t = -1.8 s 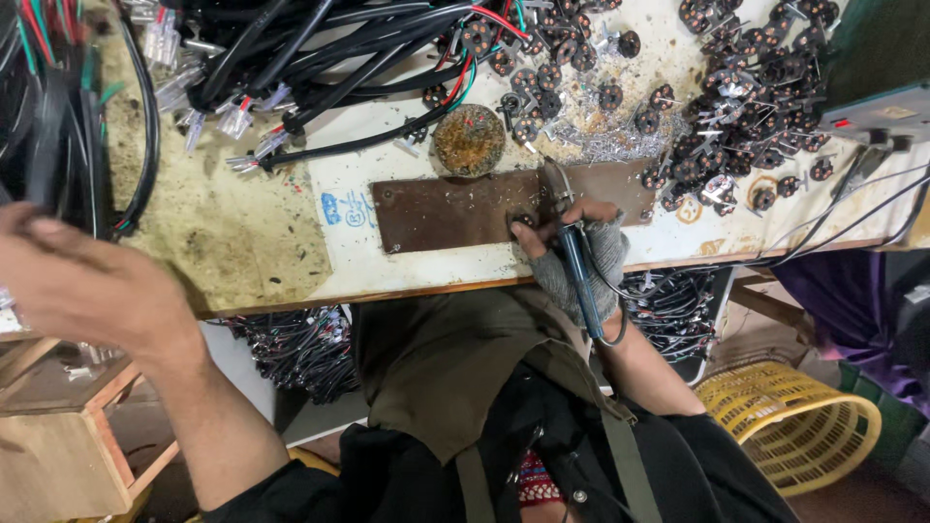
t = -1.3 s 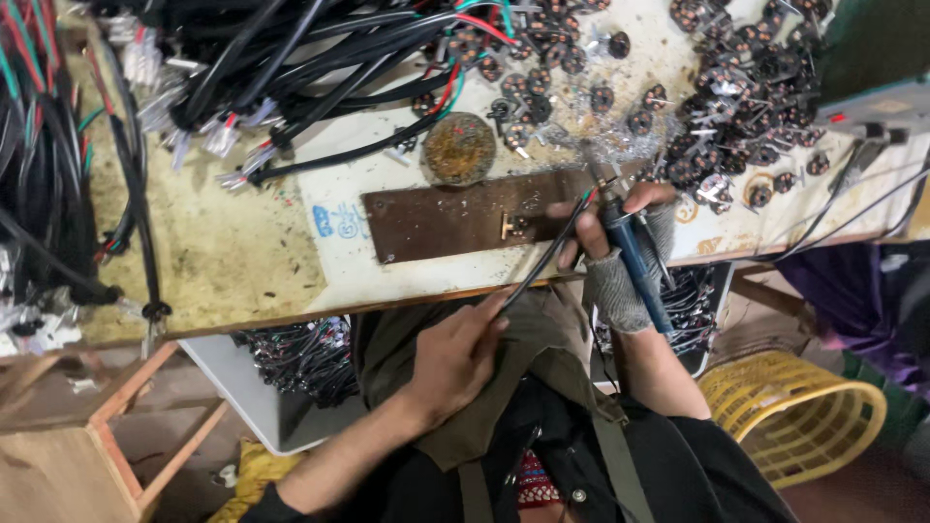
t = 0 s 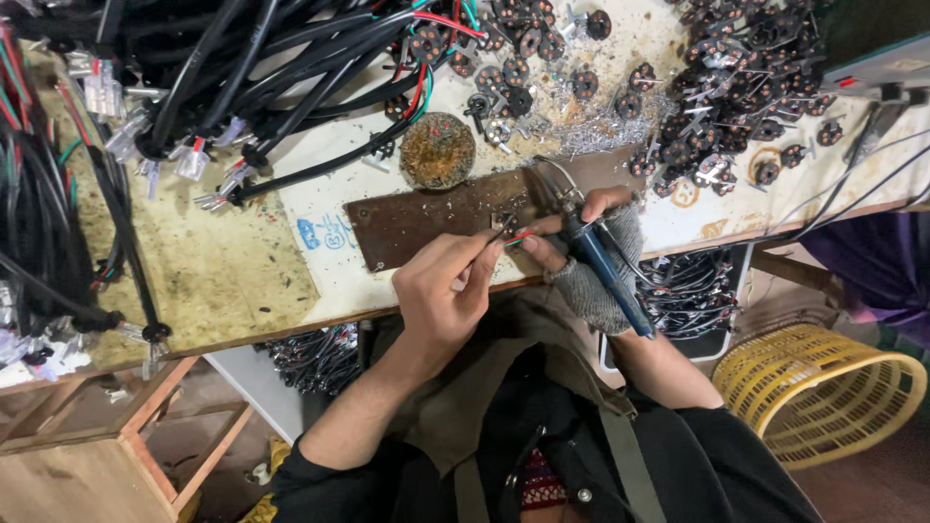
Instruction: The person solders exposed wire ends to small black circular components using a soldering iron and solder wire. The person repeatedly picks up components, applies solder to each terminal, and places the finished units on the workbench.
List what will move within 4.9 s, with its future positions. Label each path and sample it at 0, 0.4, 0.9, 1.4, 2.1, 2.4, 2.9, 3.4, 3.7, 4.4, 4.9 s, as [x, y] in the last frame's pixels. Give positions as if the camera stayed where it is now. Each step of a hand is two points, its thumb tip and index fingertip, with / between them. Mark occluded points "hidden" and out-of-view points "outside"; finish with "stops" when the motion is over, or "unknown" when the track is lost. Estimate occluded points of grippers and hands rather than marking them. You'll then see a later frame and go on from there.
blue-handled soldering iron: [591, 250] [589, 251] [582, 257] [557, 266] [565, 314] [567, 315] [581, 302] [574, 309] [572, 316] [567, 321] [585, 296]
black cable with red and green wires: [477, 256] [475, 269] [469, 280] [408, 224] [468, 261] stops
small black circular component: [504, 222] [504, 222] [504, 222] [504, 222] [510, 240] [506, 240] [504, 242] stops
left hand: [494, 245]/[489, 231] [493, 260]/[504, 234] [501, 253]/[491, 247] [444, 198]/[430, 213] [495, 246]/[486, 247] stops
right hand: [529, 240]/[578, 216] [526, 240]/[578, 219] [524, 247]/[572, 226] [518, 247]/[553, 227] [541, 284]/[557, 282] [542, 285]/[558, 279] [547, 278]/[562, 268] [547, 293]/[557, 280] [550, 295]/[559, 286] [532, 299]/[539, 296] [552, 280]/[566, 268]

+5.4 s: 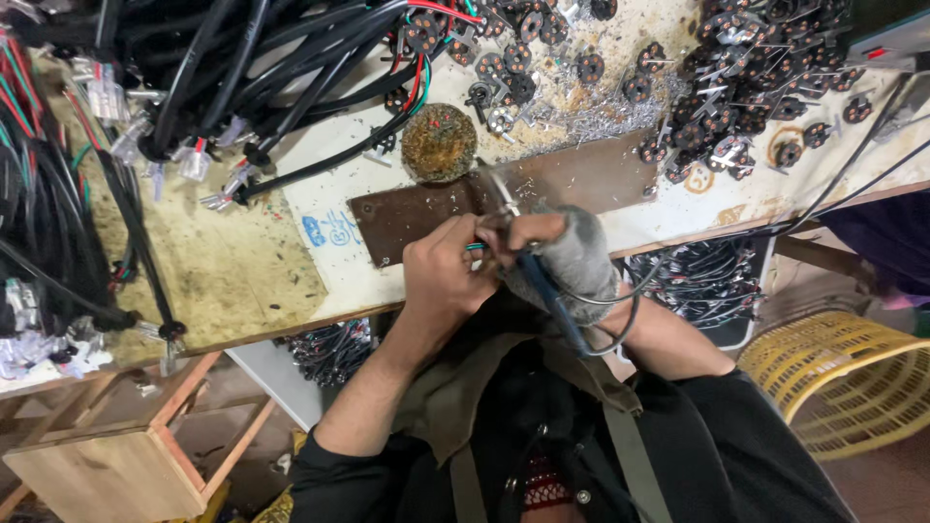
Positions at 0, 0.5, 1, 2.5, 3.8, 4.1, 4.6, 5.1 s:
blue-handled soldering iron: [532, 270] [571, 255] [579, 241] [574, 256] [561, 255] [556, 256] [580, 295] [590, 291]
black cable with red and green wires: [472, 253] [457, 255] [453, 265] [450, 257] [480, 244] stops
left hand: [493, 246]/[488, 230] [495, 236]/[490, 225] [494, 256]/[487, 245] [474, 226]/[468, 239] [498, 240]/[487, 240] [497, 238]/[484, 240] [497, 237]/[483, 246] [495, 239]/[482, 248]
right hand: [497, 246]/[521, 243] [516, 244]/[554, 222] [515, 232]/[566, 205] [512, 245]/[559, 220] [517, 253]/[543, 222] [518, 260]/[538, 223] [541, 268]/[557, 259] [550, 266]/[563, 260]

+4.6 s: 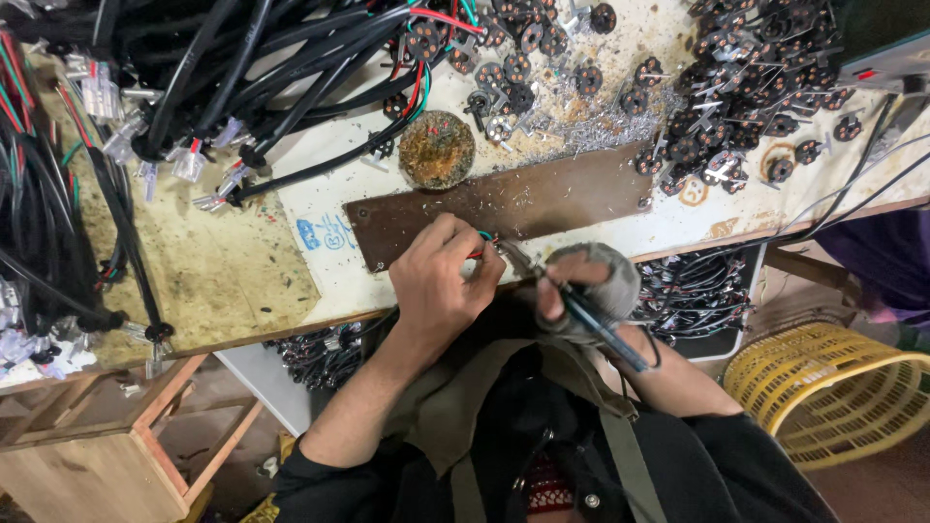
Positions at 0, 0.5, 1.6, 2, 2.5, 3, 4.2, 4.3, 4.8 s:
blue-handled soldering iron: [574, 305] [584, 301] [563, 310] [580, 300] [579, 302] [562, 315] [554, 283] [595, 236] [703, 94]
right hand: [536, 277]/[551, 269] [545, 276]/[558, 270] [543, 281]/[557, 275] [549, 281]/[562, 269] [551, 271]/[563, 270] [537, 295]/[547, 288] [531, 265]/[557, 240] [552, 237]/[563, 208] [685, 17]/[705, 2]

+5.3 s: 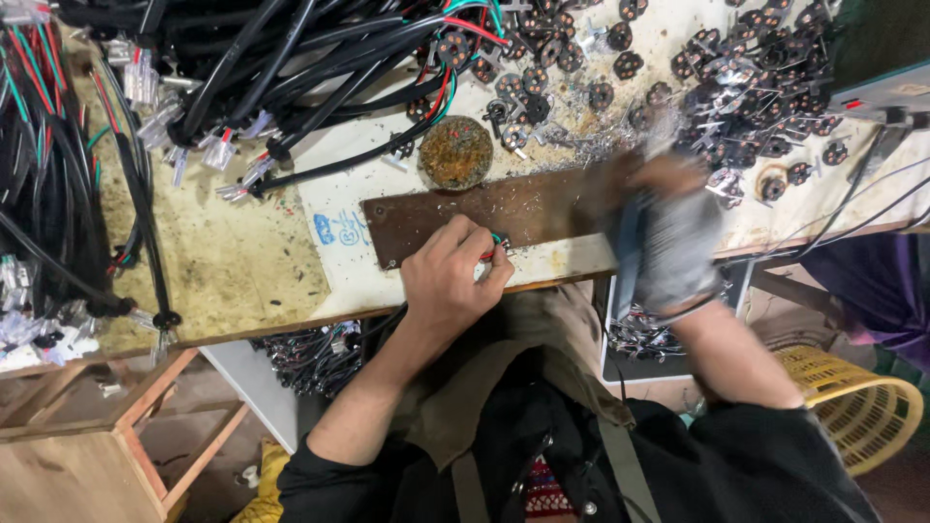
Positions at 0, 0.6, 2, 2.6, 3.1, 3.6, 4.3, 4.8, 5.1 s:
blue-handled soldering iron: [631, 232] [611, 240] [596, 204] [607, 212] [607, 250] [620, 203] [630, 231] [576, 213] [578, 250]
black cable with red and green wires: [485, 256] [482, 256] [484, 255] [485, 254] [487, 256] [486, 256] [486, 256] [487, 255] [359, 338]
small black circular component: [504, 245] [504, 245] [504, 245] [504, 245] [504, 248] [506, 248] [504, 247] [504, 247] [455, 262]
small black circular component: hidden hidden hidden hidden hidden hidden [538, 182] [531, 190] [532, 218]
left hand: [498, 247]/[486, 255] [496, 247]/[483, 257] [500, 248]/[486, 258] [499, 248]/[485, 257] [502, 251]/[489, 259] [498, 250]/[485, 258] [498, 248]/[484, 260] [499, 253]/[483, 255] [456, 260]/[414, 246]
right hand: [633, 171]/[633, 172] [596, 219]/[597, 190] [552, 175]/[609, 151] [554, 185]/[599, 168] [561, 228]/[611, 201] [565, 155]/[627, 142] [596, 177]/[633, 170] [520, 202]/[570, 170] [527, 232]/[569, 205]

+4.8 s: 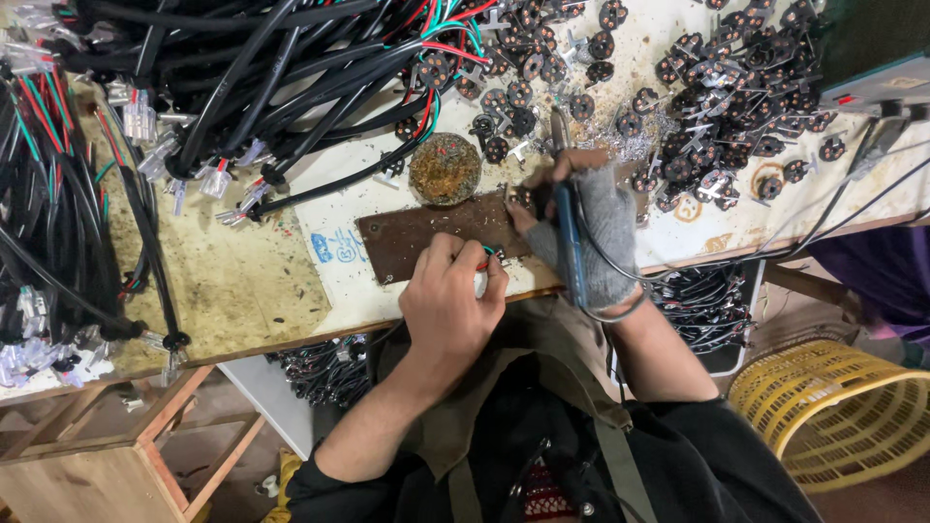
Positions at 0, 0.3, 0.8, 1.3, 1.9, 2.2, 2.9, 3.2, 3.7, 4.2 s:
blue-handled soldering iron: [567, 218] [571, 254] [566, 252] [569, 266] [579, 259] [572, 257] [587, 254] [587, 255] [578, 257] [568, 268]
black cable with red and green wires: [484, 263] [360, 349] [232, 85] hidden hidden hidden hidden hidden hidden hidden
black cable with red and green wires: [148, 237] [148, 237] [134, 214] [9, 245] [466, 291] [465, 274] [464, 277] [464, 280] [459, 279] [446, 271]
small black circular component: [497, 254] [449, 272] hidden hidden hidden hidden hidden hidden hidden hidden
small black circular component: [520, 198] [523, 225] [518, 219] [505, 238] stops
left hand: [493, 261]/[476, 264] [449, 269]/[409, 257] [180, 227]/[119, 234] [165, 312]/[175, 290] [499, 288]/[491, 288] [490, 259]/[491, 248] [491, 254]/[487, 253] [496, 256]/[490, 254] [491, 253]/[487, 256] [473, 248]/[460, 245]
right hand: [512, 210]/[558, 177] [521, 239]/[559, 211] [518, 235]/[563, 214] [528, 246]/[557, 228] [528, 245]/[567, 222] [521, 243]/[569, 218] [528, 242]/[579, 216] [522, 243]/[577, 219] [514, 245]/[557, 226] [510, 255]/[557, 231]

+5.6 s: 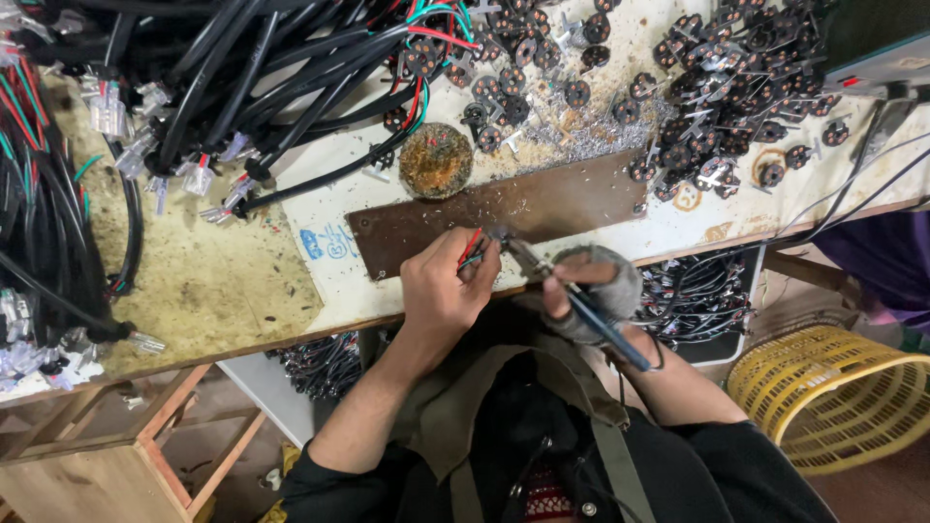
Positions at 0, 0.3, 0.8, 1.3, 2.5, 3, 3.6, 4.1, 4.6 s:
blue-handled soldering iron: [577, 304] [581, 303] [579, 302] [576, 311] [562, 300] [552, 272] [562, 265] [566, 249] [565, 252]
black cable with red and green wires: [465, 264] [463, 263] [463, 264] [463, 262] [465, 264] [462, 267] [467, 277] [464, 282] [420, 228]
small black circular component: [497, 234] [495, 239] [497, 243] [499, 242] [494, 243] [489, 244] [504, 244] [507, 263] hidden
left hand: [495, 245]/[482, 247] [494, 247]/[481, 240] [494, 248]/[480, 246] [495, 247]/[479, 245] [497, 247]/[474, 253] [489, 254]/[465, 259] [490, 263]/[487, 250] [491, 259]/[488, 252] [445, 206]/[431, 224]
right hand: [546, 273]/[559, 275] [548, 274]/[556, 271] [542, 281]/[559, 271] [550, 281]/[562, 276] [531, 285]/[524, 273] [503, 253]/[535, 234] [509, 247]/[550, 231] [506, 246]/[553, 213] [507, 246]/[559, 218]

